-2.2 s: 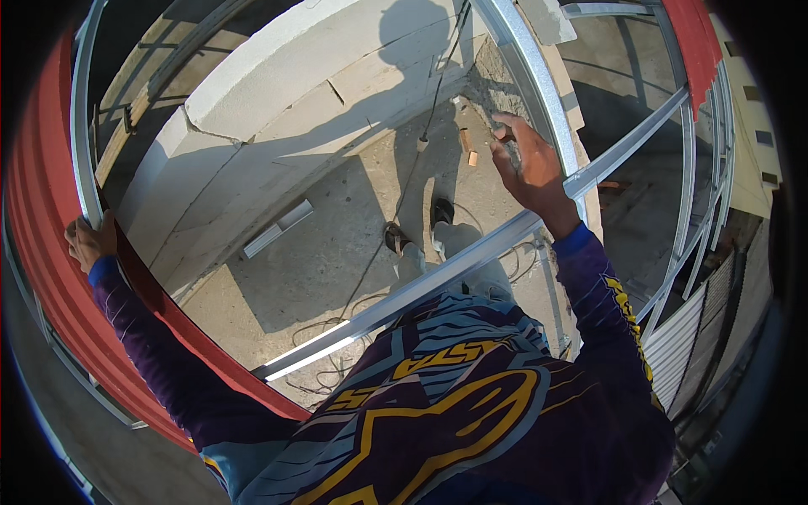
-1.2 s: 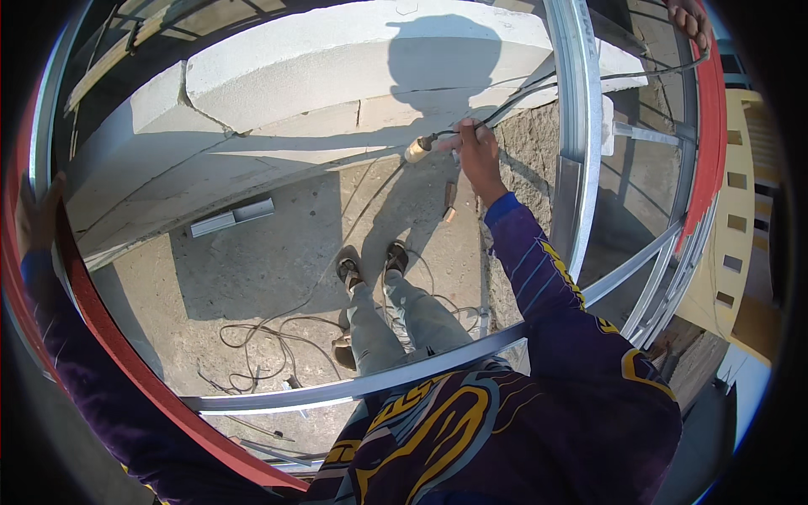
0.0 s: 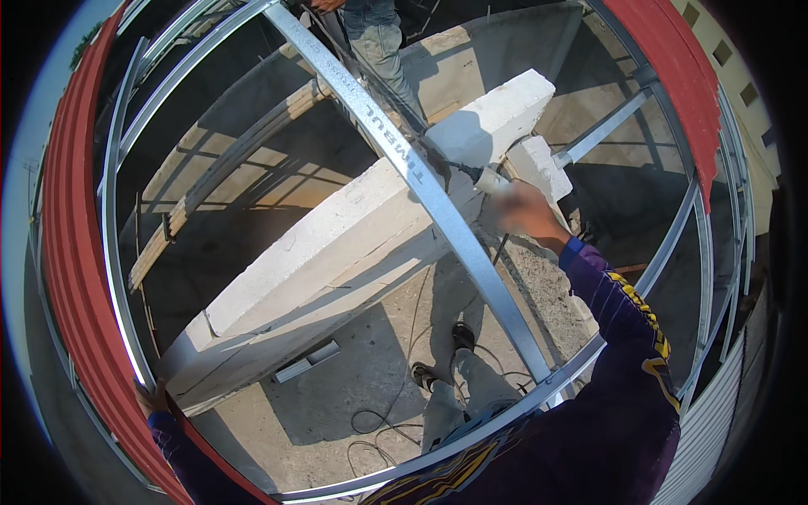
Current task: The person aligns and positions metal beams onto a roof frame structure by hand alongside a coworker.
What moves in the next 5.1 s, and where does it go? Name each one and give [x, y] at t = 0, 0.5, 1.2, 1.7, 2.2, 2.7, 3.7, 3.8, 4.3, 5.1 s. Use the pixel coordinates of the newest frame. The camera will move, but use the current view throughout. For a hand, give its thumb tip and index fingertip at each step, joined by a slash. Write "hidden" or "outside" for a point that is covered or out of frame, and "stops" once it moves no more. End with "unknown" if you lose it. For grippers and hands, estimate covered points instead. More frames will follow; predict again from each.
short silver metal channel beam: [110, 246] [127, 240] [113, 258] [110, 259] [117, 272] [120, 262] [128, 236] [127, 238] [121, 246] [119, 257]
black power cord with white plug: [505, 234] [547, 132] [516, 135] [534, 122] [512, 160] [497, 196] [453, 287] stops
left hand: [157, 379]/[132, 374] [164, 364]/[139, 358] [157, 376]/[132, 372] [155, 380]/[130, 377] [156, 375]/[132, 371] [155, 364]/[131, 359] [174, 363]/[155, 360] [173, 361]/[153, 359] [174, 350]/[153, 350] [177, 350]/[154, 349]
right hand: [495, 196]/[495, 197] [518, 75]/[505, 79] [514, 100]/[525, 84] [521, 86]/[521, 92] [507, 174]/[507, 183] unknown

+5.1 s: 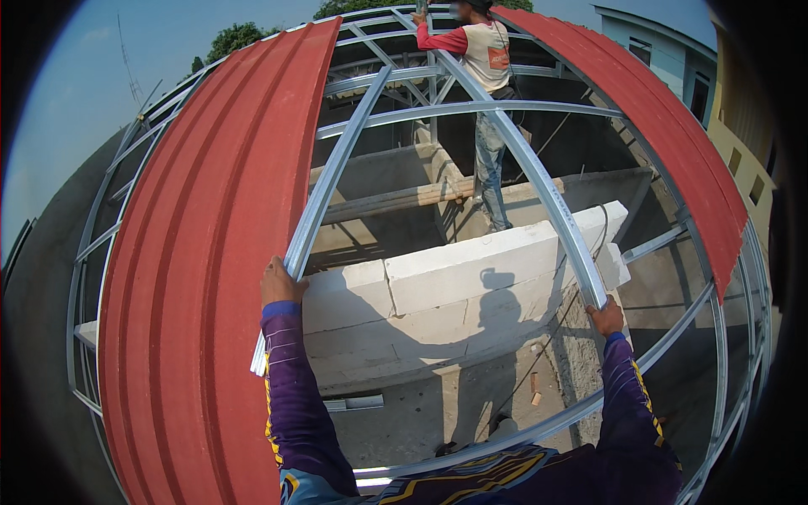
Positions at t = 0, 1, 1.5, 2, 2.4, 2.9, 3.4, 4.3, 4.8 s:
left hand: [304, 283]/[280, 265] [302, 285]/[274, 256] [296, 284]/[268, 254] [297, 285]/[269, 255] [293, 286]/[266, 255] stops

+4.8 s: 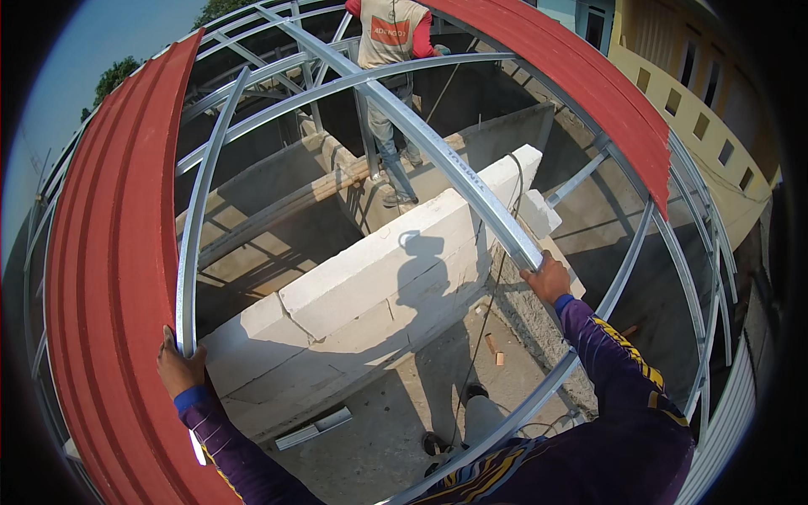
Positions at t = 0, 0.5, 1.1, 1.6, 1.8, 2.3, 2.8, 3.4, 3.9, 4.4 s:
short silver metal channel beam: [197, 208] [195, 205] [198, 203] [197, 204] [197, 200] [198, 201] [196, 204] [199, 196] [196, 191] [193, 194]
right hand: [525, 273]/[545, 259] [524, 274]/[543, 260] [522, 274]/[543, 260] [522, 275]/[542, 260] [523, 275]/[543, 261] [523, 274]/[542, 259] [523, 275]/[542, 259] [522, 275]/[542, 259] [515, 277]/[532, 265] [511, 280]/[524, 267]

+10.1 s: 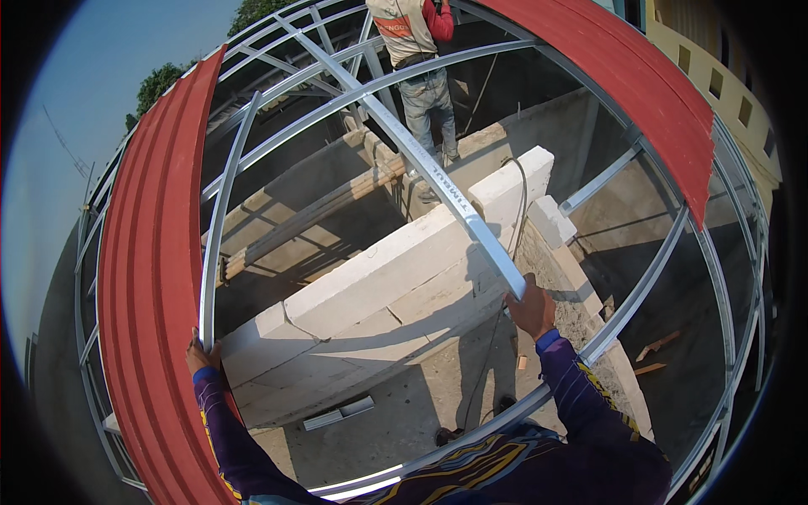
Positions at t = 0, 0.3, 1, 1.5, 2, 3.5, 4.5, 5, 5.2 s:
short silver metal channel beam: [217, 221] [215, 227] [282, 246] [296, 206] [294, 180] [308, 108] stops
left hand: [216, 345]/[193, 330] [212, 346]/[196, 339] [314, 332]/[291, 309] [321, 281]/[306, 277] [327, 244]/[312, 247] [304, 174]/[295, 180] [301, 181]/[291, 184] stops

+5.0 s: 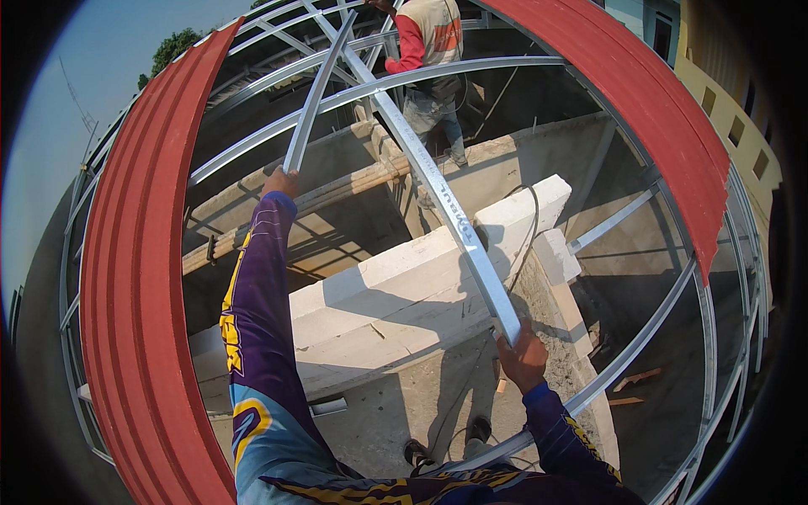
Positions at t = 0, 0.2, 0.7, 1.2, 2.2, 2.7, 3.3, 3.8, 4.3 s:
short silver metal channel beam: [314, 95] [320, 96] [328, 95] [319, 15] stops
left hand: [295, 170]/[284, 169] [299, 168]/[287, 169] [294, 190]/[275, 175] [218, 419]/[191, 418] [222, 430]/[198, 432] stops

